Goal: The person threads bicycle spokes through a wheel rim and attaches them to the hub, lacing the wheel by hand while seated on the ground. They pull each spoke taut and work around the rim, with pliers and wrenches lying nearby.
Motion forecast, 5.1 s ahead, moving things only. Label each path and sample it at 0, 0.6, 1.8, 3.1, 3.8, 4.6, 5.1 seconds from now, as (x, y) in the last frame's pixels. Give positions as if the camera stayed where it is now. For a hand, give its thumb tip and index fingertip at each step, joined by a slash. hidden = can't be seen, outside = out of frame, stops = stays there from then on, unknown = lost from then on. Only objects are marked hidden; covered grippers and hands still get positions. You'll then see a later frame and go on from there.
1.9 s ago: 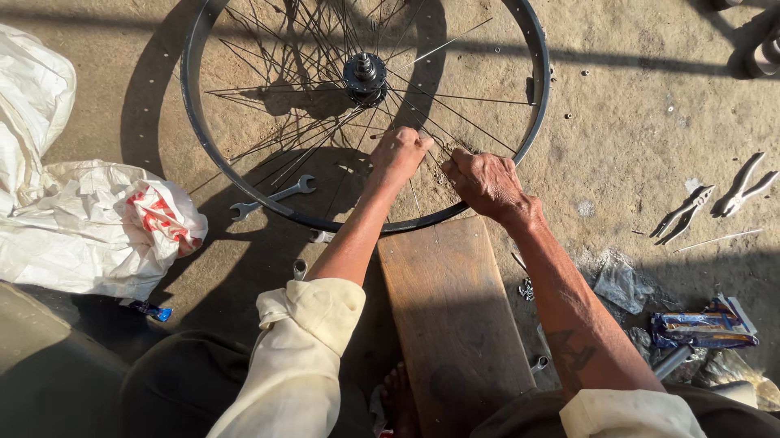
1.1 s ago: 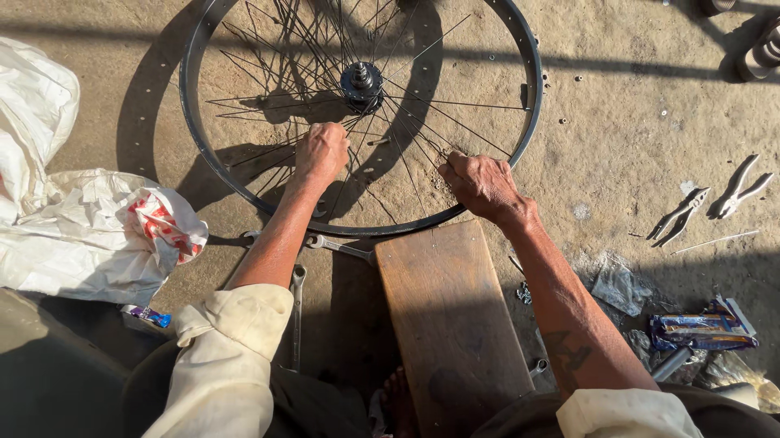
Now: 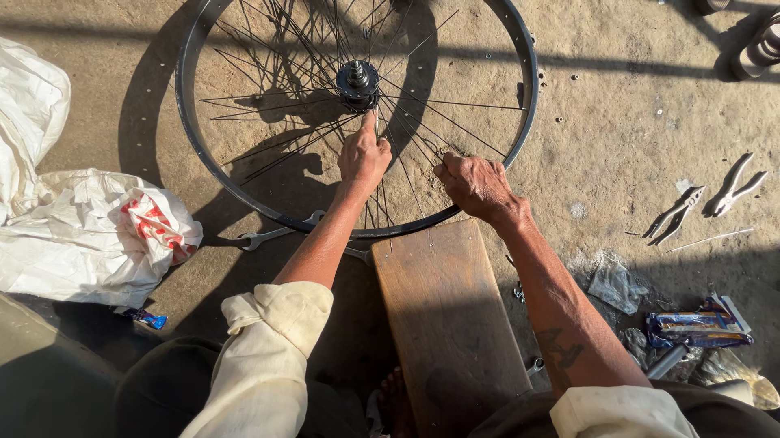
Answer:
black spoked bicycle wheel: (357, 80) (358, 80) (359, 84) (354, 91) stops
left hand: (381, 136)/(368, 112) (369, 145)/(358, 142) (331, 106)/(325, 88) (342, 156)/(336, 167) (394, 157)/(401, 167) (416, 237)/(419, 229) (443, 209)/(432, 210)
right hand: (437, 169)/(451, 182) (443, 164)/(458, 176) (434, 185)/(445, 190) (431, 191)/(434, 196) (415, 202)/(416, 203) (411, 199)/(408, 195) (458, 215)/(448, 211)

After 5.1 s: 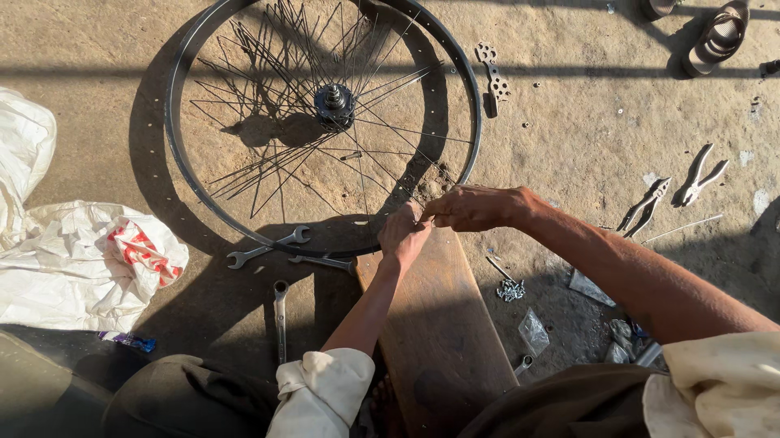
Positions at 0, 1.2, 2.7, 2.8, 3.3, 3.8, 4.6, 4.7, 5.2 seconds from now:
black spoked bicycle wheel: (328, 109) (320, 113) (326, 114) (327, 113) (321, 117) (330, 112) (325, 126) (323, 130) (324, 122)
left hand: (427, 217)/(417, 219) (416, 212)/(410, 212) (430, 199)/(418, 198) (428, 202)/(418, 201) (423, 224)/(413, 221) (429, 214)/(420, 211) (370, 66)/(326, 22) (338, 91)/(303, 60) (313, 66)/(306, 69)
right hand: (440, 221)/(431, 219) (449, 207)/(457, 197) (478, 154)/(485, 128) (479, 153)/(486, 131) (458, 185)/(469, 170) (476, 162)/(479, 151) (458, 183)/(483, 164) (450, 191)/(470, 171) (460, 189)/(469, 170)

